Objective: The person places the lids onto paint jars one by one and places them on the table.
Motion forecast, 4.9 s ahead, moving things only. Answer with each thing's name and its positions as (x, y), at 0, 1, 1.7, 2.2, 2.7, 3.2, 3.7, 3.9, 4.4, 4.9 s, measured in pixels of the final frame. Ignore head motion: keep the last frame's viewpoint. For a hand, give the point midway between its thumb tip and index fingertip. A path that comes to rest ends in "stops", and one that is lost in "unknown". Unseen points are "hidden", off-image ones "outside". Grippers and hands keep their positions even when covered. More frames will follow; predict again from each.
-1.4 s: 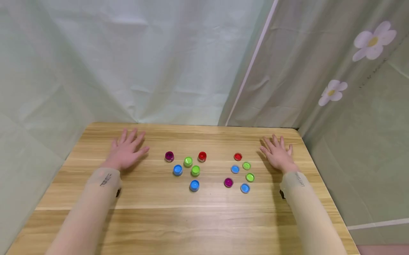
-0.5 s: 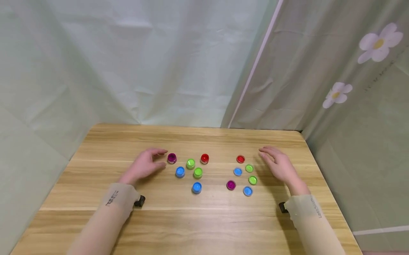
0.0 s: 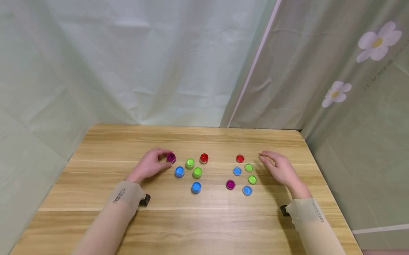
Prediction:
purple paint jar: (171, 158) (168, 155) (169, 145) (172, 148) (172, 147) (175, 150) (177, 150) (179, 151) stops
left hand: (164, 158) (163, 156) (164, 148) (167, 151) (168, 149) (171, 151) (172, 152) (175, 153) stops
right hand: (254, 157) (250, 158) (232, 165) (233, 170) (224, 181) (221, 184) stops

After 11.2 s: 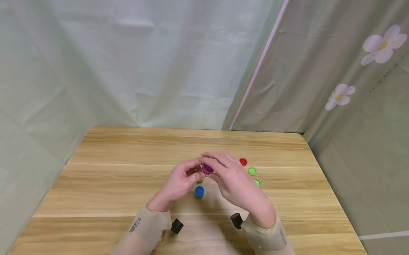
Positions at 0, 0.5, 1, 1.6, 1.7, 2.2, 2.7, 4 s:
right hand: (198, 167) (199, 167) (201, 168) (203, 174) (204, 173) (199, 166) (200, 175) (199, 173)

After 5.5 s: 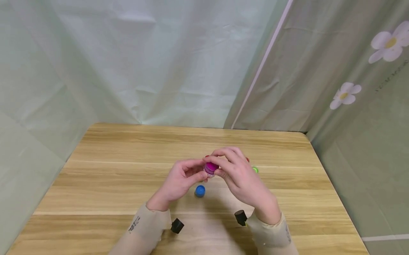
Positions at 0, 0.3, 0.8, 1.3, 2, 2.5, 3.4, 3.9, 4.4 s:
purple paint jar: (210, 171) (210, 171) (210, 170) (210, 168) (210, 167) (198, 160) (159, 149) (156, 151) (154, 151)
purple lid: (212, 167) (213, 167) (213, 167) (212, 166) (211, 164) (199, 157) (159, 146) (156, 149) (154, 149)
left hand: (204, 169) (204, 172) (204, 172) (204, 171) (203, 169) (193, 160) (153, 148) (151, 151) (148, 150)
right hand: (202, 167) (203, 169) (204, 170) (203, 169) (202, 167) (203, 160) (227, 156) (235, 158) (239, 157)

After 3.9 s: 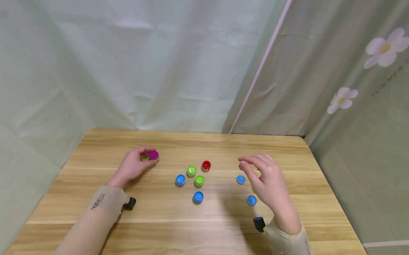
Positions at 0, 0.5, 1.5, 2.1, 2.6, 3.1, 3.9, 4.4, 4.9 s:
blue paint jar: (180, 181) (180, 181) (180, 181) (180, 181) (180, 182) (181, 181) (180, 167) (175, 163) (176, 164)
left hand: (148, 156) (146, 155) (151, 158) (170, 176) (174, 180) (175, 181) (175, 166) (169, 159) (171, 162)
right hand: (234, 163) (238, 162) (242, 161) (241, 164) (239, 165) (239, 165) (238, 173) (236, 181) (234, 183)

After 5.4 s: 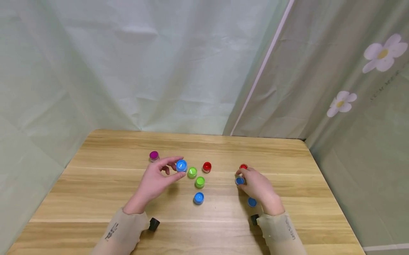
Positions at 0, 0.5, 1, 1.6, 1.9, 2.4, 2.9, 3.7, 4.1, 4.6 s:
blue paint jar: (181, 166) (182, 165) (192, 160) (201, 167) (202, 167) (205, 173) (207, 175) stops
blue lid: (240, 181) (236, 175) (246, 155) (232, 158) (223, 164) (213, 167) (210, 171) (212, 174) (215, 175) (211, 169)
left hand: (177, 166) (178, 167) (188, 161) (197, 169) (197, 169) (203, 173) (204, 176) (206, 179) (208, 181) (206, 176)
right hand: (230, 182) (227, 176) (233, 154) (221, 157) (211, 165) (203, 169) (199, 172) (201, 179) (204, 181) (205, 166)

